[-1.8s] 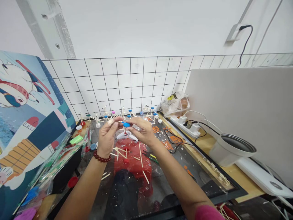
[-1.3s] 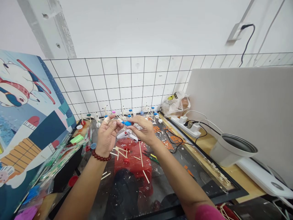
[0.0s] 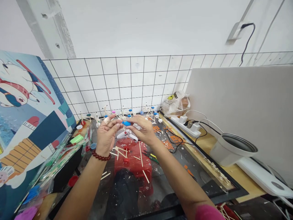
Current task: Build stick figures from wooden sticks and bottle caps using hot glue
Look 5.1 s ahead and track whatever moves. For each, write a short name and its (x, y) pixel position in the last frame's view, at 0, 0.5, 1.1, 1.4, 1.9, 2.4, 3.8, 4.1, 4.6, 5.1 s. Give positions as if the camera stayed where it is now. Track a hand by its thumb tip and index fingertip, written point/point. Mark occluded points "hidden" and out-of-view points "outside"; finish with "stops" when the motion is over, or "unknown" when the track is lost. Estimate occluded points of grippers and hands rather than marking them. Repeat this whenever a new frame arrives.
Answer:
left hand: (121, 124)/(115, 116) (118, 122)/(115, 115) (125, 128)/(122, 123) (124, 129)/(122, 124) (125, 130)/(124, 123) (125, 130)/(124, 124) (127, 129)/(128, 126) (127, 128)/(127, 128) (120, 122)/(122, 124) (124, 128)/(123, 125)

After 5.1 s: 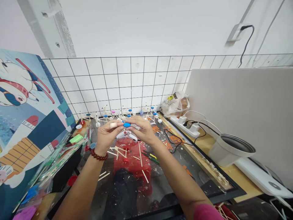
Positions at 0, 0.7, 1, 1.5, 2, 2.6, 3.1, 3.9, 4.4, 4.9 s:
blue bottle cap: (127, 125) (127, 125) (127, 125) (126, 126) (125, 126) (124, 123) (122, 122) (122, 122) (122, 122) (124, 123)
left hand: (124, 128)/(123, 125) (124, 128)/(123, 125) (123, 126)/(122, 123) (126, 127)/(127, 128) (128, 128)/(127, 131) (123, 123)/(125, 123) (121, 121)/(124, 121) (122, 123)/(125, 125) (122, 121)/(124, 123) (126, 124)/(128, 127)
right hand: (127, 128)/(124, 123) (127, 128)/(124, 123) (127, 128)/(124, 123) (127, 130)/(123, 125) (127, 131)/(124, 127) (124, 135)/(124, 117) (121, 139)/(121, 118) (121, 137)/(122, 115) (122, 137)/(120, 117) (129, 127)/(124, 124)

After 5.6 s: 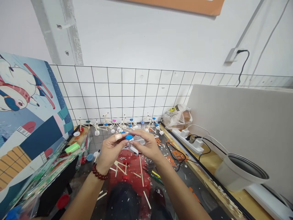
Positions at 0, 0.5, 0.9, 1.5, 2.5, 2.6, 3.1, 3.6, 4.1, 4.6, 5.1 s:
blue bottle cap: (129, 137) (130, 138) (126, 145) (128, 161) (126, 164) (126, 164) (130, 160) (131, 159) (130, 161) (121, 162) (120, 161)
left hand: (128, 141)/(128, 135) (127, 142)/(125, 132) (106, 179)/(107, 174) (112, 180)/(109, 172) (118, 172)/(115, 169) (120, 169)/(117, 168) (114, 183)/(115, 177) (116, 169)/(121, 167) (118, 170)/(123, 157) (115, 166)/(116, 149) (116, 178)/(114, 173)
right hand: (130, 142)/(128, 135) (131, 141)/(130, 136) (126, 150)/(125, 145) (128, 164)/(128, 158) (127, 167)/(126, 163) (127, 168)/(126, 164) (130, 163)/(129, 159) (131, 162)/(130, 158) (130, 163)/(129, 159) (122, 166)/(120, 162) (121, 164)/(119, 161)

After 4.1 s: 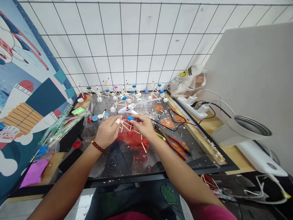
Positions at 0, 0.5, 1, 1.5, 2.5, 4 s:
blue bottle cap: (130, 119) (121, 119) (120, 118) (118, 120) stops
left hand: (119, 125)/(123, 116) (116, 122)/(115, 108) (116, 130)/(115, 126) (115, 127)/(114, 123) (116, 128)/(116, 123) (115, 130)/(115, 123)
right hand: (130, 121)/(129, 118) (122, 122)/(121, 119) (121, 121)/(120, 118) (119, 123)/(118, 120) (120, 123)/(116, 120) (121, 124)/(116, 122)

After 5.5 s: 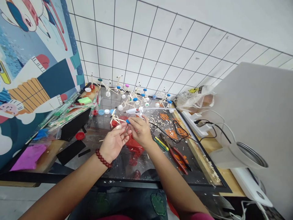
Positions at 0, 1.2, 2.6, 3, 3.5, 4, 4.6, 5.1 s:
left hand: (126, 130)/(127, 124) (124, 130)/(125, 124) (124, 130)/(124, 125) (124, 130)/(125, 125) (124, 132)/(123, 127) (110, 120)/(106, 111) (118, 128)/(113, 112) (117, 130)/(113, 115)
right hand: (131, 125)/(126, 121) (131, 127)/(130, 116) (132, 124)/(131, 115) (130, 124)/(127, 118) (135, 124)/(135, 114) (126, 123)/(128, 116) (127, 126)/(129, 114) (128, 123)/(128, 120)

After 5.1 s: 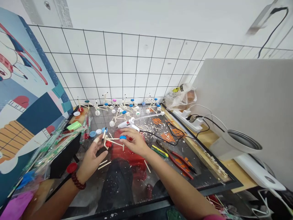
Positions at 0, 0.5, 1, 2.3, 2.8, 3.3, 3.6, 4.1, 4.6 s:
right hand: (120, 140)/(119, 137) (119, 141)/(118, 136) (123, 151)/(123, 132) (124, 140)/(120, 133) (124, 140)/(120, 136) (126, 146)/(119, 138) (125, 146)/(119, 138) (128, 142)/(130, 124) (147, 125)/(144, 122)

